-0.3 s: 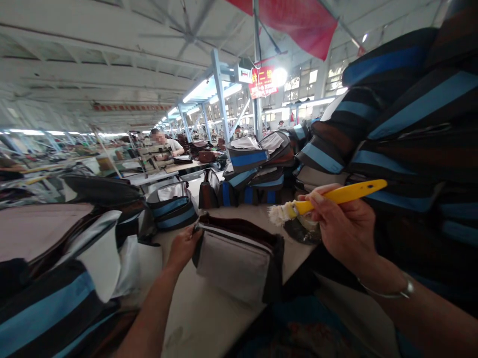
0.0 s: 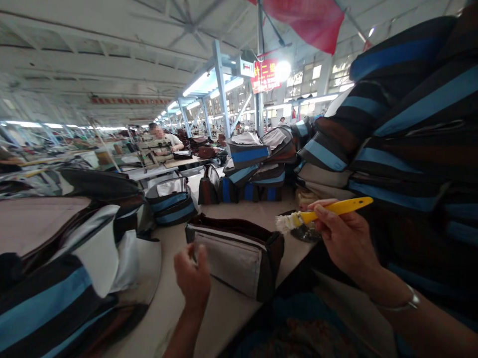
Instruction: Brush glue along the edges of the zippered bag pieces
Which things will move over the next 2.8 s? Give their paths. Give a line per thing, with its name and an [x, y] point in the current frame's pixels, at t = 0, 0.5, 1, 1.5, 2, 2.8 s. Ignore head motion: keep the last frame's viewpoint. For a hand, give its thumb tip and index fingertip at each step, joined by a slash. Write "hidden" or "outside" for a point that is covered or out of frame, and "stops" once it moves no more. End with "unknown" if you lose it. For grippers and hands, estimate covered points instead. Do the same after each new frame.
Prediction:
yellow-handled glue brush: [323, 212] [324, 217] [279, 241] [283, 238] [285, 234] [274, 242]
left hand: [208, 247]/[199, 244] [267, 252]/[259, 243] [250, 272]/[251, 259] [248, 274]/[250, 260] [241, 269]/[240, 255] [256, 277]/[260, 265]
right hand: [315, 206]/[312, 205] [315, 211]/[317, 217] [270, 250]/[268, 252] [269, 246]/[269, 250] [276, 237]/[279, 241] [265, 246]/[273, 252]

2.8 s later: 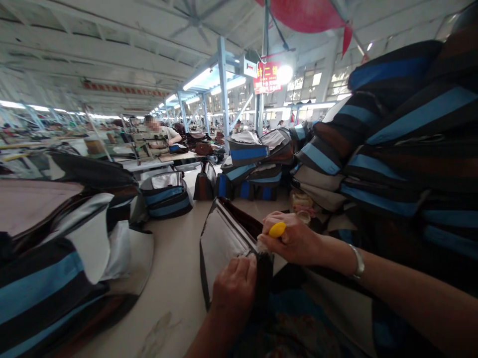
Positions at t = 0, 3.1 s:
black zippered bag with brown stripe: [233, 251] [249, 243]
left hand: [250, 269]/[255, 258] [231, 226]/[234, 220]

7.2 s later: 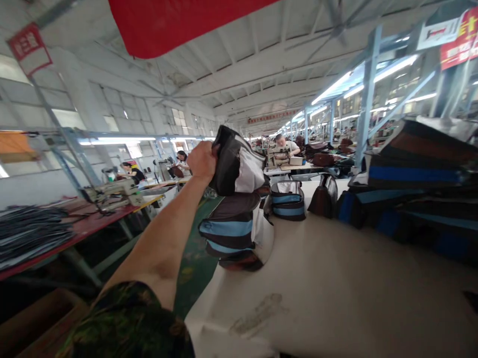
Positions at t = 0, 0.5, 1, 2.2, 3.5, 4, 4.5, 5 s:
zippered bag with royal blue stripe and pink panel: [239, 164] [344, 231] [384, 266] [410, 271] [416, 284] [418, 291] [397, 284] [381, 283]
left hand: [220, 147]/[214, 151] [322, 212]/[320, 219] [369, 288]/[369, 287] [433, 293]/[434, 285] [445, 316]/[468, 309] [470, 341]/outside [362, 259]/[359, 246] [367, 269]/[363, 276]

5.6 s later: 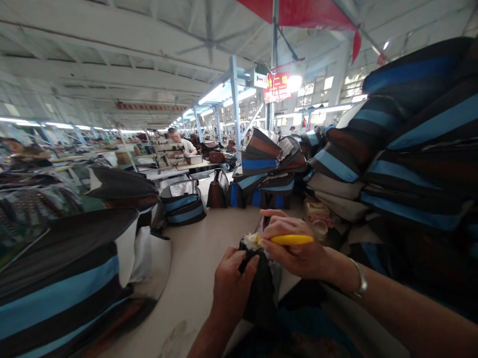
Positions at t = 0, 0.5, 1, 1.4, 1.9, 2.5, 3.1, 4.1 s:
yellow-handled glue brush: [278, 241] [322, 210] [344, 231] [318, 237] [283, 241] [289, 250] [282, 245] [282, 260]
zippered bag with royal blue stripe and pink panel: [260, 273] [254, 269] [236, 253] [230, 255] [243, 264] [242, 264] [249, 260] [252, 266]
left hand: [255, 257]/[254, 266] [230, 245]/[229, 253] unknown
right hand: [266, 238]/[267, 242] [303, 212]/[301, 215] [334, 223]/[334, 226] [313, 228]/[312, 233] [275, 244]/[276, 248] [281, 249]/[281, 250] [274, 244]/[283, 252] [283, 237]/[286, 248]

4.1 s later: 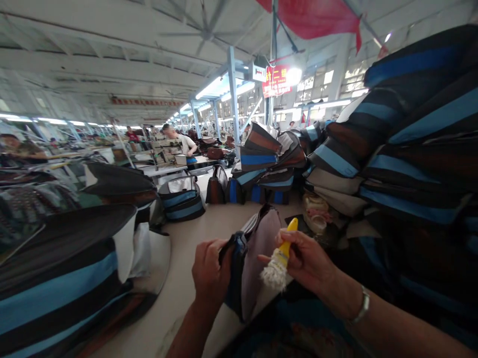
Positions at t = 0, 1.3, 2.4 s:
yellow-handled glue brush: [282, 255] [268, 215] [256, 221]
zippered bag with royal blue stripe and pink panel: [252, 261] [255, 283] [253, 280]
left hand: [230, 250]/[226, 247] [239, 253]/[241, 251] [226, 261]/[223, 253]
right hand: [283, 232]/[286, 243] [253, 210]/[253, 220] [244, 216]/[244, 229]

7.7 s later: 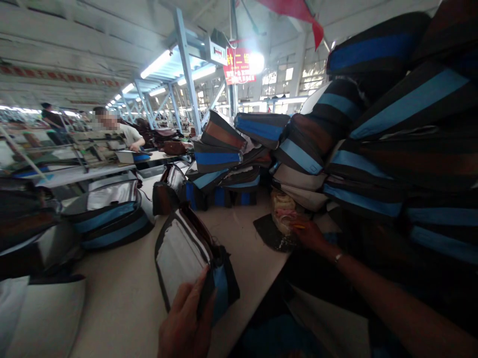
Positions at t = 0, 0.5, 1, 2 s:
yellow-handled glue brush: [294, 226] [309, 224] [273, 259] [259, 265]
black zippered bag with light blue stripe: [196, 264] [203, 274] [207, 285] [206, 313]
left hand: [211, 295]/[210, 278] [222, 284]/[221, 291] [229, 292]/[232, 287] [211, 323]/[210, 322]
right hand: [292, 225]/[290, 225] [302, 218]/[310, 230] [258, 263]/[258, 269] [247, 261]/[251, 267]

